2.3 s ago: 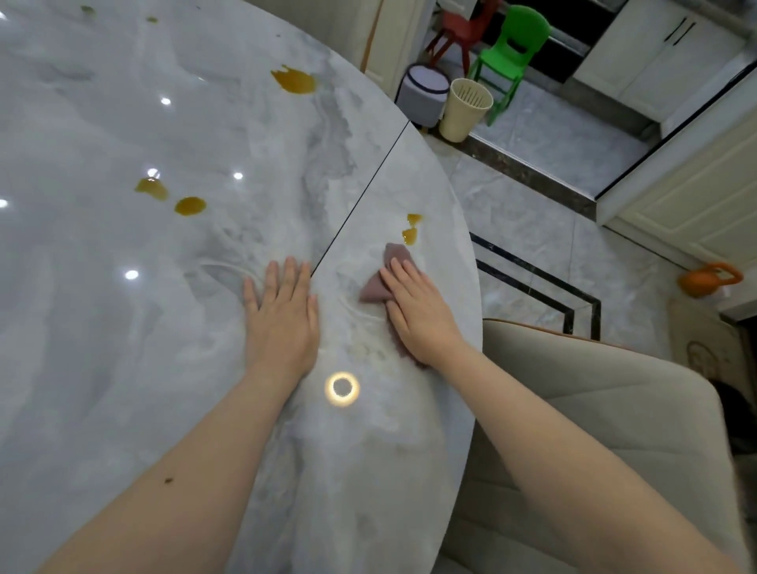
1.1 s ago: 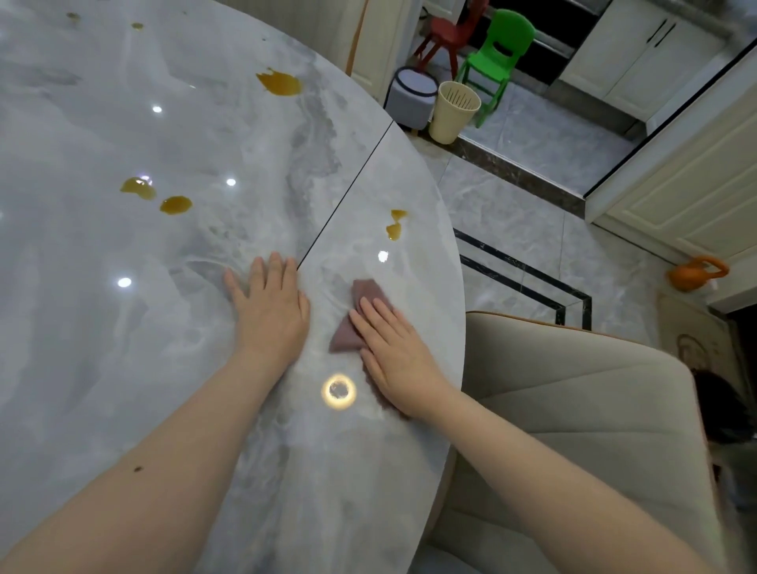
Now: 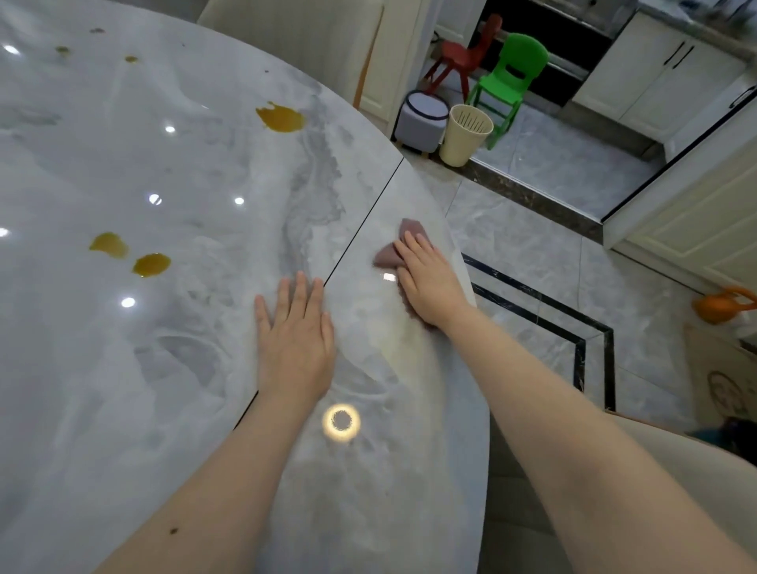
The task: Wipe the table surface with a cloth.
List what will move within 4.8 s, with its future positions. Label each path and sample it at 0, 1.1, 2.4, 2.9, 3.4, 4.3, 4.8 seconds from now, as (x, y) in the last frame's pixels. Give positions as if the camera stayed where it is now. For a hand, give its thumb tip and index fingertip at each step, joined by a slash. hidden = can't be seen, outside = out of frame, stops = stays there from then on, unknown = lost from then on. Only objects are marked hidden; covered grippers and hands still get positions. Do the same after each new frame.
mauve cleaning cloth: (409, 259) (403, 306) (304, 478) outside outside hidden outside
left hand: (323, 313)/(312, 283) (315, 314)/(316, 281) (189, 565)/(204, 489) outside outside unknown
right hand: (400, 265)/(399, 238) (391, 313)/(395, 279) (287, 513)/(289, 455) outside outside unknown

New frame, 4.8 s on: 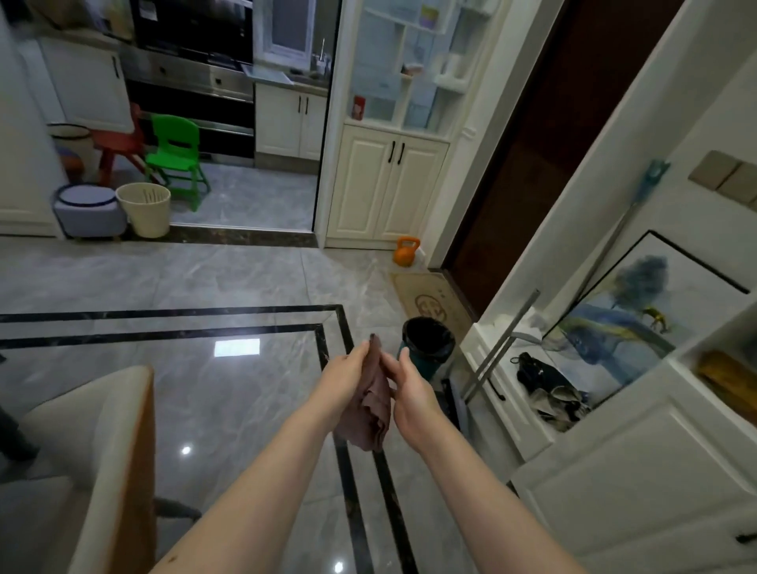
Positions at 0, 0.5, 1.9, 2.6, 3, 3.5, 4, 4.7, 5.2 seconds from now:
mauve cleaning cloth: (368, 400) (329, 269) outside outside outside outside outside outside outside
left hand: (369, 341)/(387, 363) (324, 241)/(328, 246) outside outside outside outside outside outside outside
right hand: (399, 353)/(365, 357) (339, 242)/(334, 248) outside outside outside outside outside outside outside

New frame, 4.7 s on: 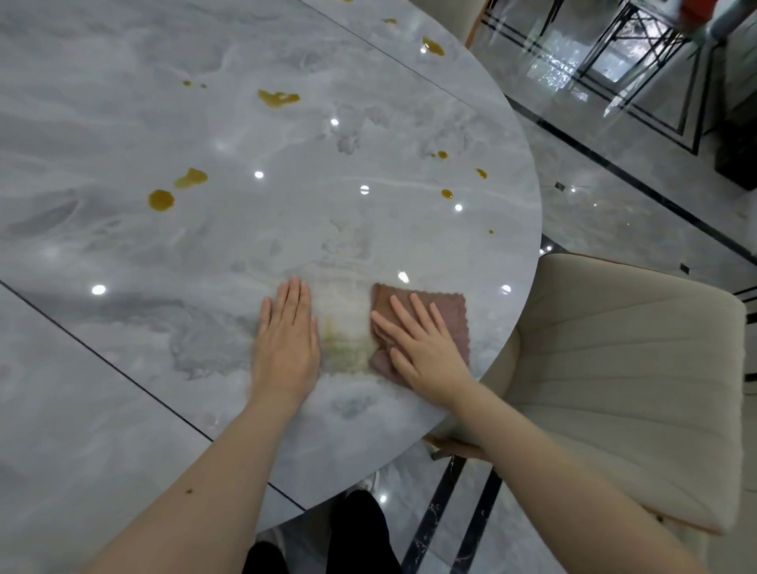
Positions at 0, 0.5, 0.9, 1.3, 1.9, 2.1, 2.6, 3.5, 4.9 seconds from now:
mauve cleaning cloth: (419, 334) (408, 352) (337, 366) (375, 339) (338, 366) (353, 424) (306, 431) (376, 371) (186, 215)
left hand: (310, 315)/(298, 287) (295, 318)/(290, 289) (266, 344)/(256, 313) (264, 342)/(256, 311) (255, 338)/(256, 309) (223, 359)/(231, 327) (202, 385)/(186, 345) (200, 385)/(185, 344) (105, 242)/(74, 221)
right hand: (392, 345)/(376, 311) (375, 367)/(366, 326) (292, 391)/(292, 340) (329, 347)/(341, 303) (288, 381)/(302, 332) (311, 451)/(305, 397) (260, 465)/(251, 408) (343, 372)/(338, 339) (169, 238)/(137, 220)

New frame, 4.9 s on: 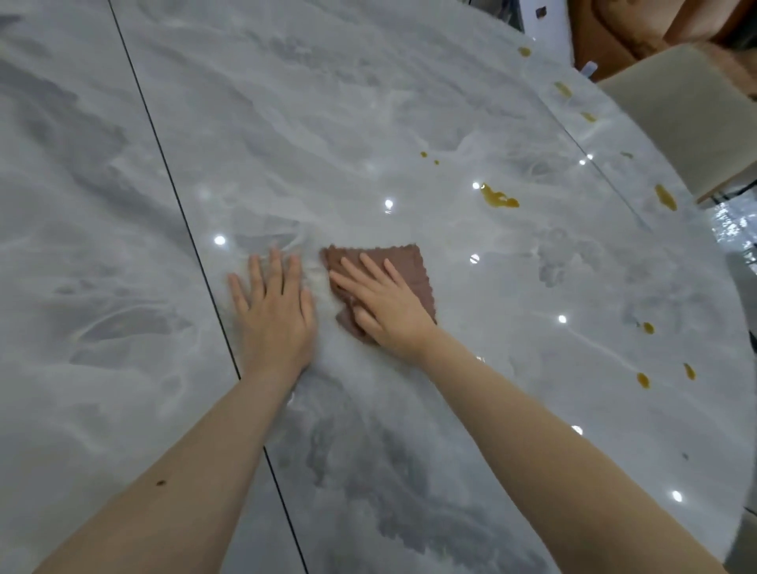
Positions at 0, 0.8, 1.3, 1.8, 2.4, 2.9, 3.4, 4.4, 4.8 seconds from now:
mauve cleaning cloth: (381, 291) (439, 300) (440, 315) (364, 361) (378, 411) (493, 499) outside outside outside
left hand: (303, 288)/(288, 254) (297, 287)/(291, 253) (272, 319)/(258, 283) (264, 315)/(250, 278) (271, 391)/(265, 349) (361, 462)/(359, 423) outside outside outside
right hand: (357, 308)/(335, 274) (406, 307)/(399, 269) (395, 319)/(408, 274) (319, 395)/(311, 336) (335, 424)/(328, 376) (536, 456)/(499, 425) outside unknown

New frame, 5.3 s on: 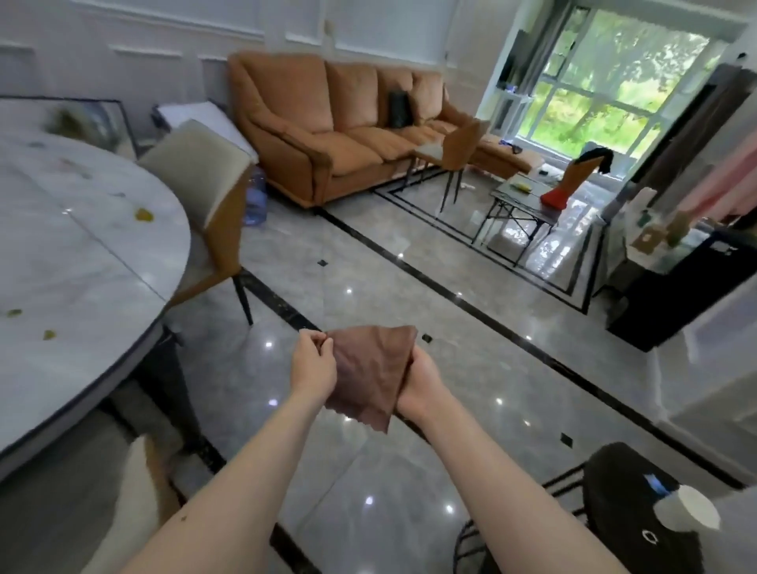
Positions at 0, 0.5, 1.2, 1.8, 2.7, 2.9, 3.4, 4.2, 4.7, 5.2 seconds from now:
mauve cleaning cloth: (368, 373) (177, 313) outside outside outside (33, 317) outside (48, 326) outside (0, 331)
left hand: (326, 336)/(325, 337) (115, 300)/(116, 302) outside outside (27, 295)/outside (69, 296)/(48, 296) (36, 288)/(3, 286) (89, 305)/(63, 300) (12, 314)/outside (47, 302)/(4, 301)
right hand: (397, 333)/(364, 340) (195, 256)/(160, 289) outside (77, 311)/(63, 300) (89, 288)/(78, 275) (89, 287)/(80, 273) (89, 290)/(82, 277) (90, 285)/(80, 273) (88, 286)/(78, 274) (71, 285)/(68, 282)

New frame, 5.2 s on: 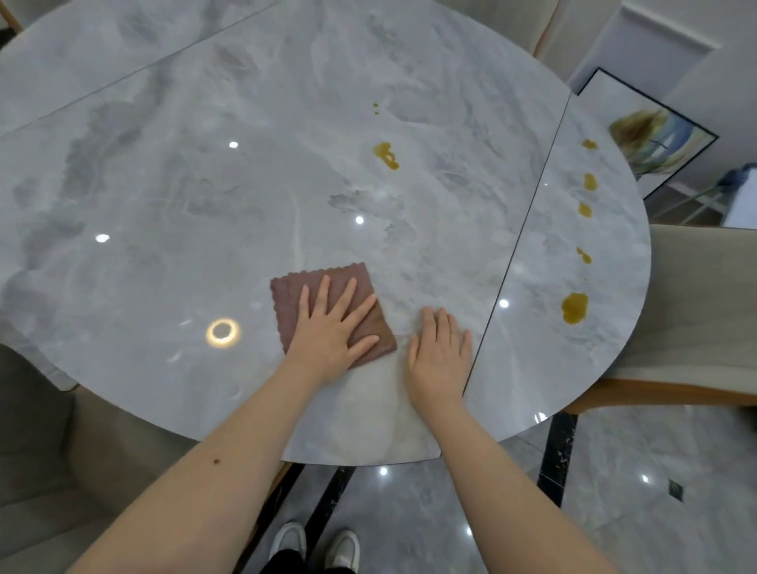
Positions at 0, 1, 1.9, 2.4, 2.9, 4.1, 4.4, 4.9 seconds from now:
mauve cleaning cloth: (331, 318) (372, 153) (408, 172) (347, 118) (410, 153) (392, 167) (443, 210) (446, 233)
left hand: (378, 336)/(372, 291) (407, 156)/(389, 129) (429, 176)/(433, 167) (370, 117)/(356, 95) (430, 155)/(438, 143) (424, 178)/(411, 152) (474, 219)/(462, 188) (423, 208)/(416, 194)
right hand: (417, 335)/(428, 316) (436, 190)/(450, 174) (441, 192)/(456, 174) (436, 202)/(447, 187) (439, 191)/(451, 174) (485, 191)/(488, 178) (495, 202)/(497, 191) (435, 223)/(445, 207)

